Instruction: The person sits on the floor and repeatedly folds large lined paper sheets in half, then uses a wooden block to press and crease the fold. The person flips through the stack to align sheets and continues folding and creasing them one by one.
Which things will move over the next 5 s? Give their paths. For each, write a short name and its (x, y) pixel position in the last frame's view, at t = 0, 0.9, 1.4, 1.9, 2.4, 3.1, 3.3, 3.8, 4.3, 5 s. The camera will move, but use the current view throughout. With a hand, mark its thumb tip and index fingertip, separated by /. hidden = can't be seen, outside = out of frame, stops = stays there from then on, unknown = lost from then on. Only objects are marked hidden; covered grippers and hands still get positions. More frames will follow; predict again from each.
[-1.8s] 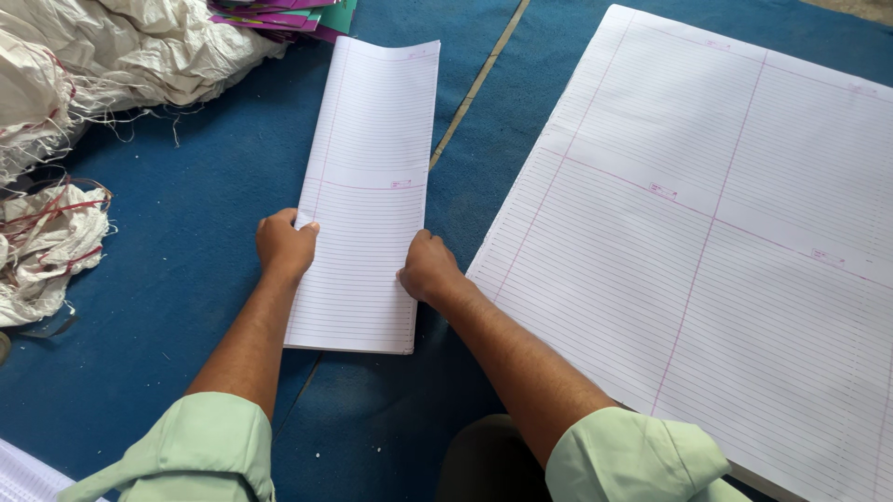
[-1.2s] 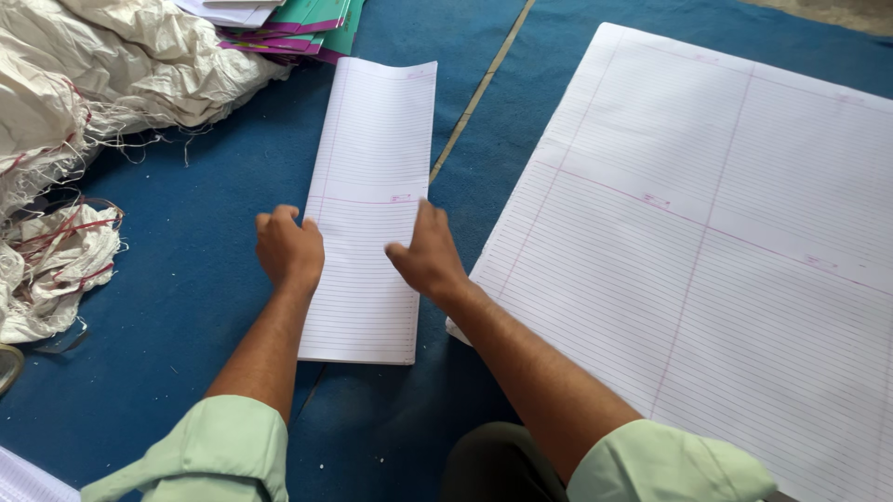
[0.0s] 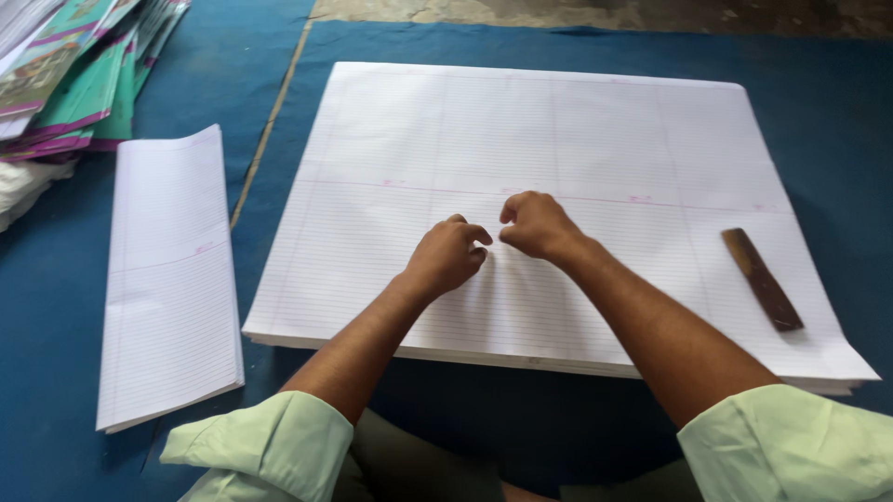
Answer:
dark wooden block: (762, 279) (780, 282) (870, 314) (826, 355) (818, 343) stops
batch of large lined paper sheets: (555, 197) (555, 197) (555, 197) (555, 197) (555, 197) (533, 196) stops
left hand: (478, 255)/(486, 244) (701, 316)/(710, 307) (802, 391)/(790, 353) (846, 388)/(828, 360) (851, 377)/(831, 356) (849, 356)/(838, 359) (845, 355)/(837, 360) (818, 312)/(793, 293) (775, 246)/(749, 251) (744, 218)/(726, 231)
right hand: (508, 236)/(507, 223) (734, 268)/(754, 257) (834, 292)/(865, 289) (817, 330)/(823, 326) (849, 305)/(855, 310) (875, 311)/(885, 343) (870, 315)/(865, 372) (851, 352)/(858, 380) (859, 323)/(877, 358) (817, 374)/(844, 395)

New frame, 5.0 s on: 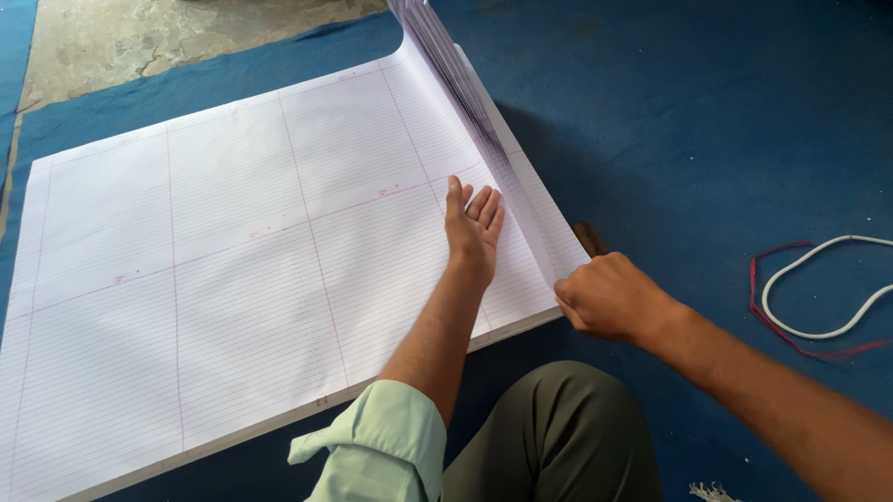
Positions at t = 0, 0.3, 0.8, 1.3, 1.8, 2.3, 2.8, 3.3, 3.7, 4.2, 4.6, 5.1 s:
left hand: (455, 183)/(471, 191) (440, 170)/(462, 182) (428, 167)/(458, 177) (446, 155)/(458, 160) (485, 155)/(462, 152) (486, 156)/(463, 151) (480, 159)/(485, 146) (494, 160)/(483, 152) (493, 163)/(483, 154) (491, 173)/(473, 148) (489, 171)/(488, 150) (498, 161)/(487, 153)

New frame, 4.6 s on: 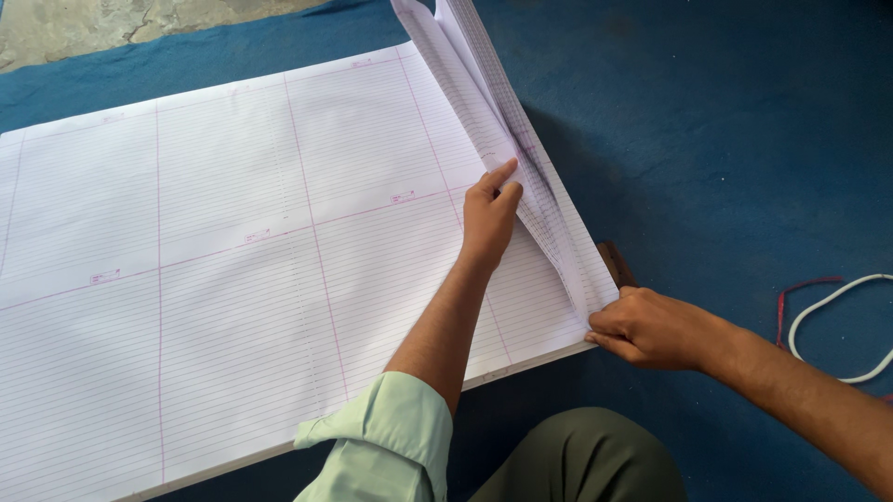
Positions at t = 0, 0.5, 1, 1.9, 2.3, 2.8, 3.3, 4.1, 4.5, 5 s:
left hand: (518, 186)/(516, 161) (529, 177)/(515, 164) (522, 180)/(516, 167) (518, 174)/(514, 161) (532, 176)/(513, 166) (530, 177)/(516, 166) (524, 181)/(523, 185) (521, 181)/(519, 189) (528, 176)/(520, 191) (534, 172)/(500, 143)
right hand: (589, 343)/(617, 352) (590, 343)/(616, 353) (588, 343)/(615, 351) (589, 343)/(615, 353) (589, 344)/(615, 353) (590, 343)/(616, 351) (593, 341)/(619, 352) (548, 179)/(551, 197) (546, 162)/(545, 181) (561, 175)/(555, 194)

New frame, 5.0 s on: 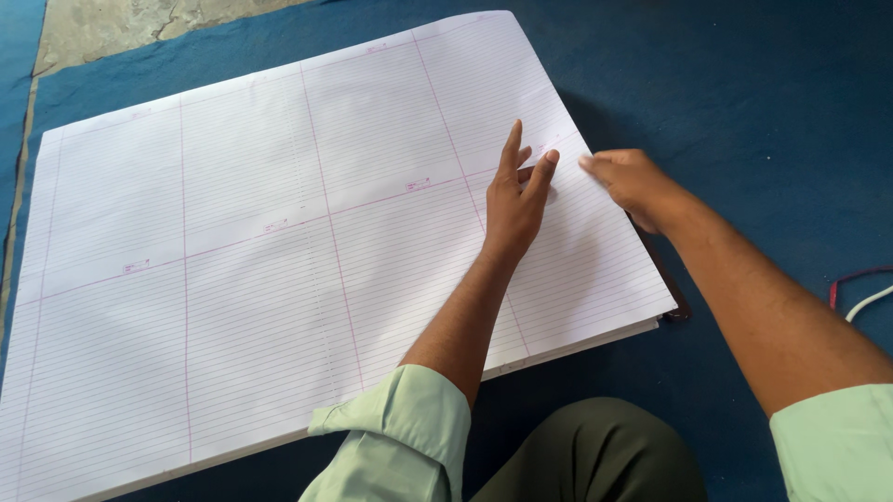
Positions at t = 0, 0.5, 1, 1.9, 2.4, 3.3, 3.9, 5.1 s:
batch of large lined paper sheets: (329, 213) (330, 215) (321, 219) (302, 228) (249, 242) (165, 268) (158, 270) (151, 275)
left hand: (553, 155)/(518, 125) (532, 147)/(527, 142) (480, 140)/(477, 160) (262, 249)/(260, 254) (174, 280)/(169, 286) (18, 328)/(16, 333) (4, 333)/(2, 340) outside/(1, 339)
right hand: (583, 158)/(577, 178) (587, 172)/(602, 181) (480, 161)/(500, 180) (348, 220)/(357, 190) (301, 238)/(337, 176) (233, 260)/(265, 196) (226, 264)/(252, 201) (225, 235)/(242, 190)

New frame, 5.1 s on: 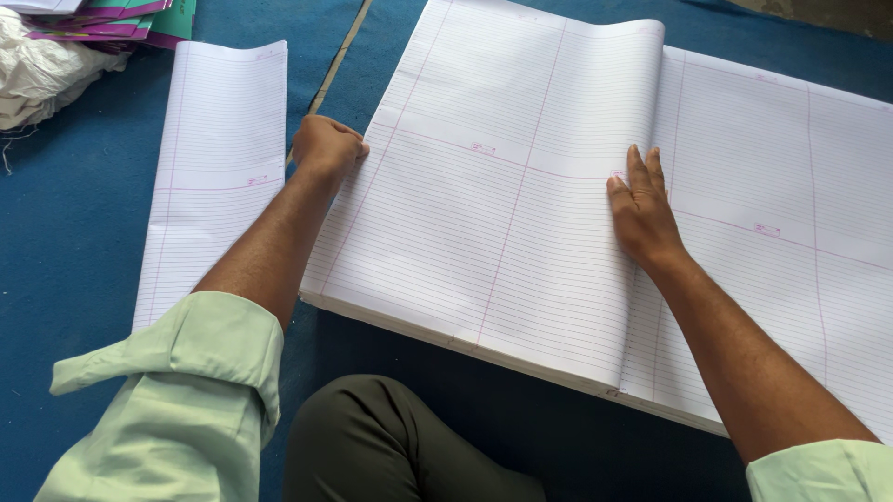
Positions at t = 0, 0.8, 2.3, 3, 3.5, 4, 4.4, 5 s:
dark wooden block: hidden hidden hidden outside outside outside outside (791, 229)
left hand: (365, 145)/(364, 146) (394, 142)/(404, 128) (571, 222)/(575, 170) (577, 221)/(580, 175) (579, 221)/(578, 175) (577, 221)/(576, 175) (578, 222)/(579, 178) (570, 220)/(574, 170)
right hand: (612, 177)/(634, 144) (598, 188)/(623, 157) (691, 200)/(705, 182) outside outside outside outside (733, 232)/(735, 203)

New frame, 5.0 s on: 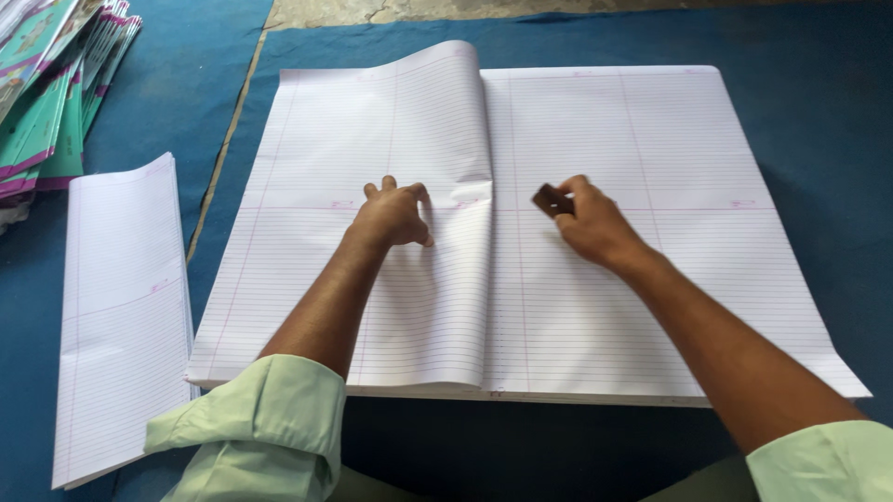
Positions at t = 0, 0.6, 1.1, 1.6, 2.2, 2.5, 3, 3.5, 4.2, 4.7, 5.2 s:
dark wooden block: (568, 211) (502, 229) (501, 155) (495, 95) (483, 60) (481, 61) (487, 116) (491, 180) (507, 304) (526, 352) (536, 288)
right hand: (563, 218)/(563, 192) (491, 239)/(478, 210) (492, 169)/(484, 144) (489, 110)/(488, 85) (484, 72)/(499, 49) (484, 76)/(495, 52) (480, 130)/(477, 108) (483, 196)/(471, 173) (500, 320)/(470, 304) (522, 372)/(496, 366) (527, 290)/(498, 272)

